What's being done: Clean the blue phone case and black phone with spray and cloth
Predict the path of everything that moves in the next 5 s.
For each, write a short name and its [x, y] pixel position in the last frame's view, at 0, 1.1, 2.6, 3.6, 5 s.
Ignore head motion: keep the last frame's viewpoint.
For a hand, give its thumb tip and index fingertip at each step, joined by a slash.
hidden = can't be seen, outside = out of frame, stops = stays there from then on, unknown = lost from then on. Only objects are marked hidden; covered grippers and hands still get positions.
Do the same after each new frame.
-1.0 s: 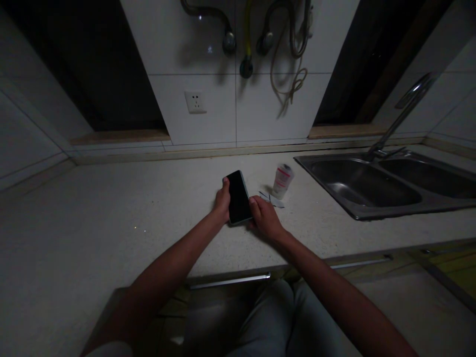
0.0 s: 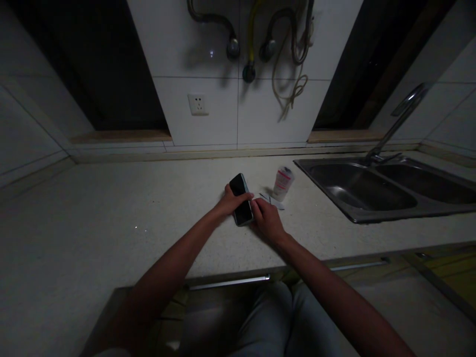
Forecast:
black-screened phone with white back: [241, 198] [236, 197] [234, 200] [219, 198] [211, 197]
blue cartoon phone case: [248, 197] [238, 191] [257, 188] [250, 199] [245, 207]
right hand: [251, 202]/[249, 210] [242, 207]/[242, 203] [264, 195]/[261, 190] [259, 203]/[257, 194] [256, 209]/[256, 206]

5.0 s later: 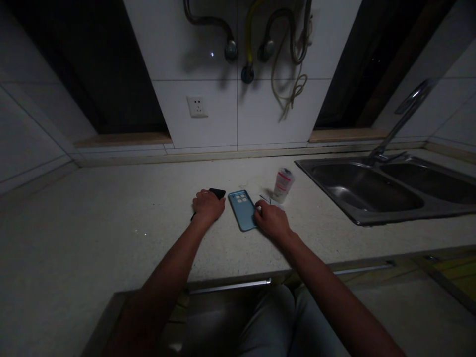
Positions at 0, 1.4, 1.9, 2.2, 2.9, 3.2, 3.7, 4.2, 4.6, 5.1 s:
blue cartoon phone case: [243, 210] [244, 221] stops
clear bottle with pink label: [283, 185] [283, 185] [274, 189] [271, 192] [287, 189] [282, 191] [275, 191] [274, 193] [281, 193] [288, 191]
small grey cleaning cloth: [271, 201] [271, 201] [271, 201] [259, 210] [254, 205] [245, 207] [246, 230] [248, 234] [254, 231] [254, 209]
left hand: [223, 199]/[210, 194] [241, 202]/[242, 195] [255, 208]/[258, 201] [264, 217]/[262, 211] [255, 195]/[255, 197] [244, 190]/[248, 192] [266, 194]/[266, 204] [263, 199]/[261, 209] [264, 198]/[267, 203] [259, 199]/[253, 192]
right hand: [256, 211]/[256, 208] [283, 189]/[300, 181] [270, 197]/[274, 193] [267, 200]/[270, 194] [284, 188]/[285, 189] [285, 185]/[282, 187] [274, 189]/[273, 189] [275, 189]/[273, 192] [292, 184]/[290, 182] [301, 184]/[296, 184]

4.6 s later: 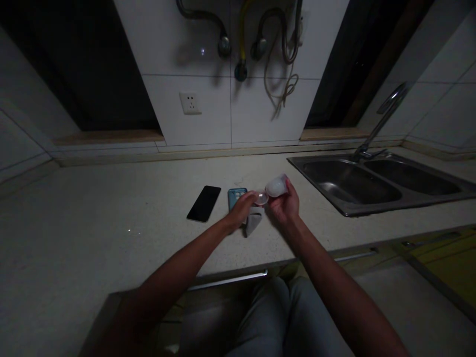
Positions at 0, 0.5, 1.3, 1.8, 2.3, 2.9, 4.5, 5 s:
clear bottle with pink label: [275, 187] [282, 185] [276, 186] [277, 186] [268, 191] [264, 197] [269, 193] [280, 183]
small grey cleaning cloth: [254, 220] [253, 200] [246, 196] [245, 201] [251, 211] [248, 209] hidden [239, 201]
left hand: [260, 193]/[262, 197] [254, 194]/[248, 188] [245, 188]/[242, 188] [242, 188]/[241, 188] [251, 197]/[252, 194] [249, 195]/[250, 194] unknown
right hand: [285, 179]/[284, 177] [294, 179]/[289, 179] [274, 183]/[274, 183] [273, 184]/[273, 184] [258, 193]/[261, 191] [254, 199]/[258, 195] [255, 196]/[260, 192] [271, 183]/[277, 187]

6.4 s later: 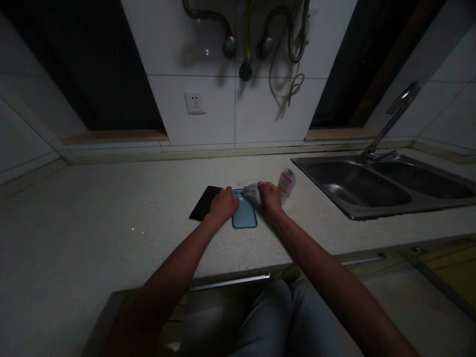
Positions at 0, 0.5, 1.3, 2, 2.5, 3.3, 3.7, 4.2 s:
small grey cleaning cloth: [252, 194] [250, 196] [245, 198] [240, 201] [247, 215] [242, 195] [240, 199] [236, 221]
left hand: [238, 200]/[234, 197] [245, 197]/[241, 199] [234, 183]/[250, 190] [230, 184]/[248, 189] [228, 183]/[249, 188] [235, 182]/[246, 188] [236, 182]/[250, 189] [230, 183]/[248, 187]

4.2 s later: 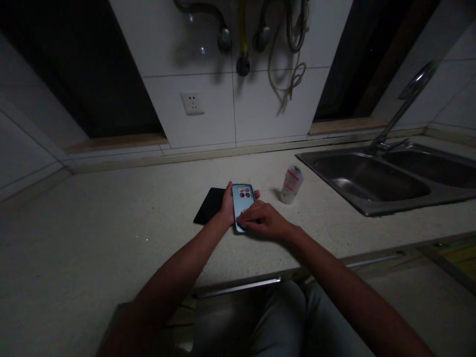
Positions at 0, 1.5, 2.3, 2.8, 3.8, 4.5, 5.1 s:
blue cartoon phone case: [244, 206] [245, 205] [248, 208] [251, 208] [251, 210] [250, 216] [245, 208]
small grey cleaning cloth: [241, 224] [243, 220] [258, 202] [266, 194] [262, 192] [244, 192] [244, 204]
left hand: [232, 183]/[251, 187] [231, 182]/[251, 187] [234, 184]/[252, 188] [244, 180]/[251, 188] [246, 189]/[249, 188] [235, 181]/[250, 188] [229, 183]/[249, 187]
right hand: [242, 225]/[237, 227] [244, 222]/[241, 224] [260, 187]/[258, 187] [264, 180]/[264, 180] [257, 184]/[257, 187] [249, 204]/[236, 191] [245, 222]/[228, 211]

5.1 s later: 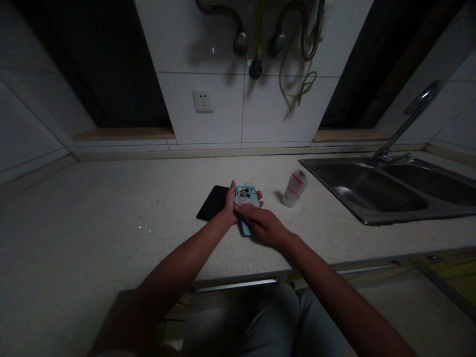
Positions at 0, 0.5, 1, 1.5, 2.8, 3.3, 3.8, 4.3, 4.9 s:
blue cartoon phone case: [248, 207] [250, 205] [250, 208] [251, 220] [252, 211] [252, 208] [253, 209] [249, 197] [253, 216]
small grey cleaning cloth: [249, 203] [244, 219] [259, 202] [249, 187] [262, 212] [244, 219] [245, 229] [242, 198] [251, 190]
left hand: [234, 183]/[254, 187] [235, 183]/[255, 188] [240, 182]/[259, 187] [245, 182]/[259, 185] [241, 183]/[261, 189] [240, 183]/[260, 191] [240, 181]/[256, 188] [236, 179]/[257, 187] [243, 182]/[262, 186]
right hand: [248, 220]/[233, 208] [256, 241]/[237, 230] [252, 226]/[253, 200] [240, 206]/[243, 183] [258, 230]/[257, 208] [241, 249]/[231, 228] [257, 254]/[239, 240] [239, 220]/[233, 205] [251, 200]/[248, 187]

